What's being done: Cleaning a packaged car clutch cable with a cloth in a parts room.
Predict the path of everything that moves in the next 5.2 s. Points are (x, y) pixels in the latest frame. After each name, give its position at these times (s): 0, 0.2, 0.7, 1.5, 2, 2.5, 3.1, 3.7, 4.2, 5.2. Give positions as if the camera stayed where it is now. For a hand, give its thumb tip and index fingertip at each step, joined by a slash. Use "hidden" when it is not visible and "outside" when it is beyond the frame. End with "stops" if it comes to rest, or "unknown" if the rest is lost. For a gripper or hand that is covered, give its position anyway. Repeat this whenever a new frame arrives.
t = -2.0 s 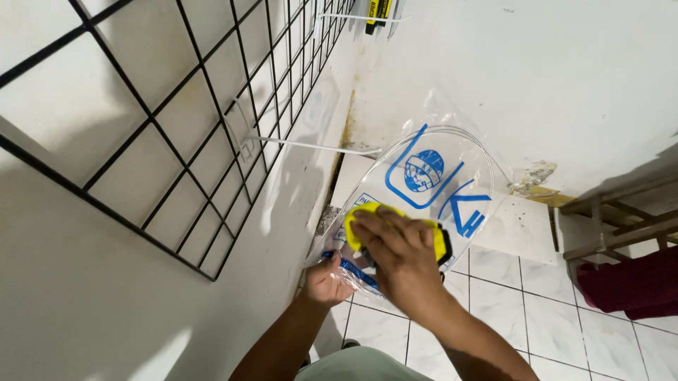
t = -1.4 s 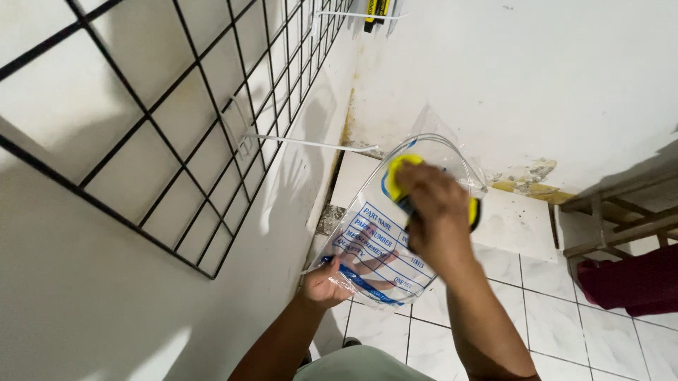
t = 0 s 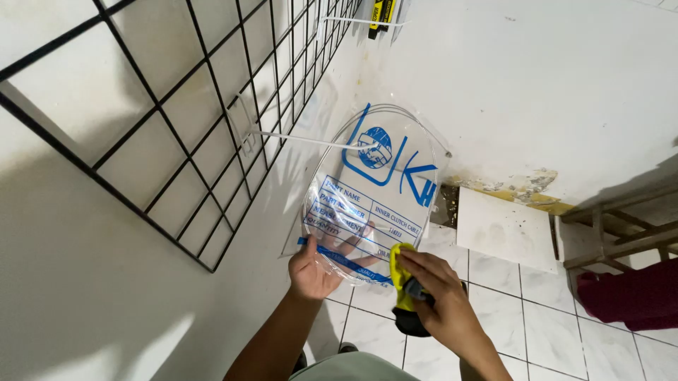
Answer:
clutch cable in clear bag with blue print: (371, 194) (374, 192) (376, 203) (400, 230) (402, 230) (387, 218) (393, 211) stops
yellow and grey cloth: (413, 288) (414, 271) (447, 233) (476, 241) (475, 238) (475, 239) (383, 278) (387, 298) (413, 263) (391, 277)
left hand: (318, 242)/(333, 208) (324, 244)/(341, 211) (315, 243)/(331, 232) (320, 223)/(347, 201) (337, 228)/(342, 200) (326, 223)/(327, 202) (343, 234)/(359, 219) (334, 228)/(349, 197) (332, 236)/(349, 204) (332, 238)/(345, 195)
right hand: (413, 301)/(398, 258) (420, 276)/(416, 233) (449, 223)/(455, 216) (475, 230)/(482, 216) (474, 228)/(482, 218) (478, 236)/(497, 217) (370, 302)/(357, 263) (372, 319)/(352, 294) (392, 283)/(382, 245) (377, 300)/(356, 265)

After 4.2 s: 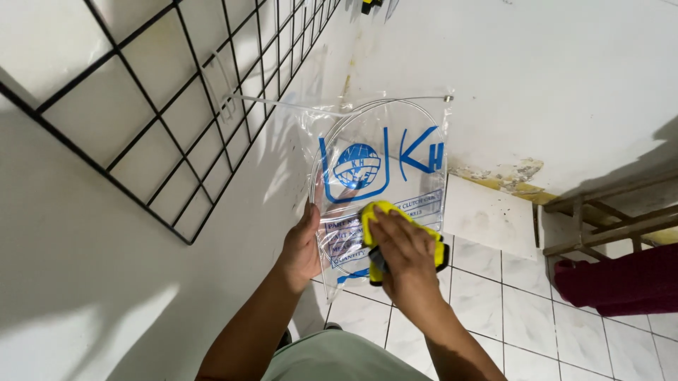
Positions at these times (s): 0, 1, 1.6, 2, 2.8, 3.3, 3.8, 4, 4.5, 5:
clutch cable in clear bag with blue print: (379, 188) (378, 190) (357, 174) (360, 174) (353, 177) (394, 201) (394, 201) (399, 203) (403, 218) (399, 221)
yellow and grey cloth: (398, 241) (376, 256) (404, 262) (376, 277) (417, 245) (385, 240) (374, 247) (387, 228) (393, 218) (396, 209)
left hand: (317, 213)/(336, 181) (316, 214)/(331, 171) (295, 204)/(298, 164) (296, 205)/(302, 165) (295, 211)/(289, 171) (333, 227)/(354, 205) (337, 234)/(340, 201) (344, 238)/(346, 197) (341, 238)/(353, 201) (341, 244)/(354, 212)
right hand: (377, 262)/(367, 223) (361, 278)/(341, 243) (388, 283)/(370, 251) (363, 293)/(343, 268) (409, 254)/(396, 224) (375, 250)/(356, 221) (357, 258)/(342, 231) (365, 237)/(357, 214) (371, 227)/(359, 202) (377, 215)/(361, 192)

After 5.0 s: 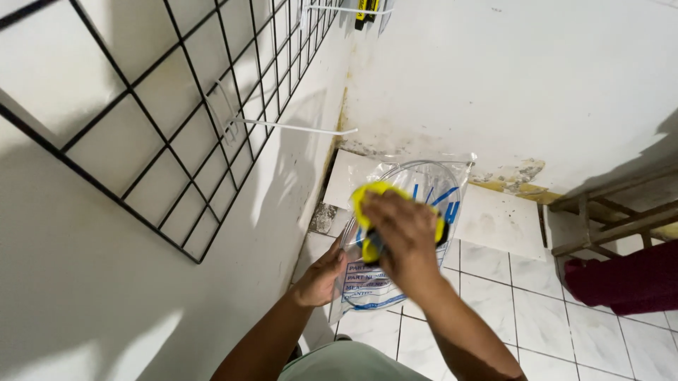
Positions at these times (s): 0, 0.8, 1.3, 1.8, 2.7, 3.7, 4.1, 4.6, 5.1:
clutch cable in clear bag with blue print: (400, 231) (393, 245) (399, 239) (378, 243) (376, 240) (359, 206) (381, 213) (427, 192) (430, 192)
yellow and grey cloth: (395, 220) (428, 197) (379, 247) (426, 210) (423, 206) (449, 277) (435, 257) (472, 240) (475, 244)
left hand: (344, 257)/(356, 225) (340, 263)/(354, 226) (336, 266)/(354, 236) (322, 272)/(335, 235) (324, 266)/(340, 232) (288, 207)/(292, 175) (305, 206)/(330, 186) (343, 251)/(347, 223) (343, 254)/(350, 224)
right hand: (376, 227)/(360, 205) (413, 193)/(408, 163) (361, 267)/(339, 240) (417, 216)/(415, 180) (424, 212)/(424, 172) (450, 269)/(456, 254) (440, 236)/(445, 226) (479, 223)/(489, 209) (481, 225)/(486, 209)

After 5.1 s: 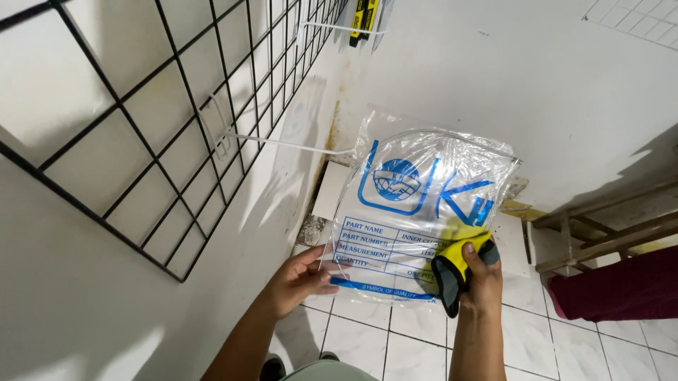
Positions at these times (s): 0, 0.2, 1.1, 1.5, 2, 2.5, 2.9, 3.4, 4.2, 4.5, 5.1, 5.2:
clutch cable in clear bag with blue print: (416, 212) (406, 212) (361, 161) (358, 171) (356, 169) (348, 170) (353, 184) (354, 184) (387, 202) (388, 194) (383, 209) (377, 208)
yellow and grey cloth: (461, 265) (454, 265) (362, 285) (366, 277) (419, 253) (344, 284) (379, 272) (409, 266) (423, 261) (399, 269) (428, 256) (409, 265)
left hand: (327, 275)/(335, 243) (328, 269)/(340, 243) (333, 241)/(330, 215) (330, 252)/(333, 229) (317, 246)/(319, 231) (329, 254)/(331, 236) (315, 260)/(317, 241) (311, 252)/(305, 223) (283, 259)/(295, 207) (338, 259)/(317, 219) (317, 262)/(299, 222) (315, 260)/(296, 221)
right hand: (466, 245)/(471, 229) (462, 246)/(463, 227) (380, 288)/(371, 274) (381, 253)/(377, 248) (424, 237)/(416, 234) (352, 275)/(346, 262) (393, 255)/(387, 251) (418, 251)/(421, 241) (428, 250)/(427, 246) (406, 255)/(406, 248) (436, 248)/(438, 242) (418, 253)/(419, 248)

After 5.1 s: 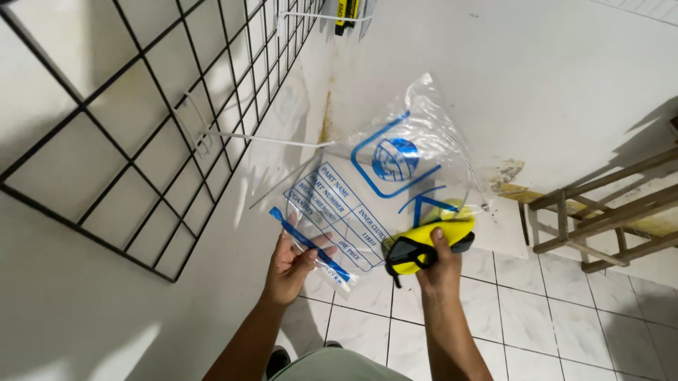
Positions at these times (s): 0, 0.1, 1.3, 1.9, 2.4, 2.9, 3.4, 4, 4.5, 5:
clutch cable in clear bag with blue print: (379, 196) (373, 195) (361, 273) (366, 265) (375, 233) (378, 241) (378, 250) (380, 254) (370, 257) (371, 251)
yellow and grey cloth: (427, 242) (407, 251) (429, 264) (466, 243) (352, 255) (343, 268) (350, 265) (353, 254) (375, 234) (367, 240)
left hand: (313, 253)/(293, 213) (311, 250)/(290, 212) (292, 253)/(327, 212) (307, 227)/(331, 200) (326, 223)/(347, 194) (308, 224)/(337, 193) (292, 225)/(336, 192) (315, 241)/(334, 196) (313, 239)/(339, 215) (314, 246)/(338, 220)
right hand: (434, 233)/(436, 228) (416, 239)/(417, 234) (424, 254)/(425, 249) (467, 240)/(478, 230) (317, 280)/(341, 230) (311, 290)/(322, 247) (321, 281)/(324, 242) (323, 269)/(326, 229) (358, 230)/(372, 192) (349, 235)/(368, 194)

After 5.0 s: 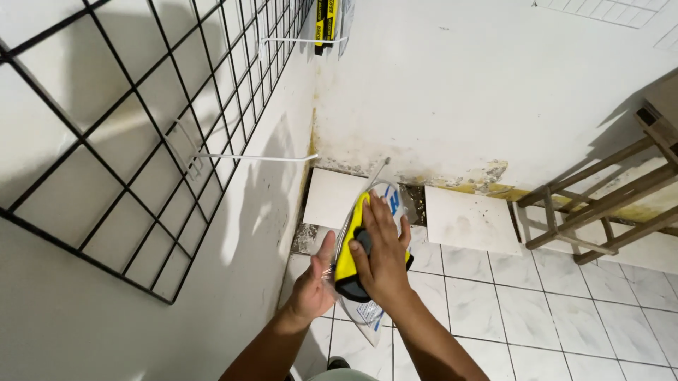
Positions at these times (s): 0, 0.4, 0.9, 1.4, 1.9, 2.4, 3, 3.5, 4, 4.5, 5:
clutch cable in clear bag with blue print: (371, 259) (376, 245) (365, 276) (355, 268) (365, 266) (369, 259) (364, 244) (376, 251) (379, 245) (382, 231) (365, 218)
yellow and grey cloth: (366, 249) (352, 266) (398, 218) (421, 239) (438, 251) (446, 252) (479, 255) (372, 256) (361, 265) (368, 263) (381, 262)
left hand: (316, 260)/(336, 232) (317, 264)/(339, 241) (325, 278)/(349, 270) (286, 240)/(306, 207) (309, 239)/(320, 219) (319, 245)/(327, 219) (305, 238)/(315, 210) (326, 249)/(337, 219) (325, 248)/(336, 222) (320, 236)/(330, 209) (311, 226)/(320, 190)
right hand: (349, 245)/(363, 205) (336, 270)/(352, 227) (400, 193)/(396, 171) (416, 217)/(421, 211) (434, 227)/(437, 224) (441, 240)/(448, 230) (475, 242)/(488, 224) (362, 261)/(371, 220) (341, 276)/(333, 242) (357, 280)/(339, 245) (373, 270)/(363, 238)

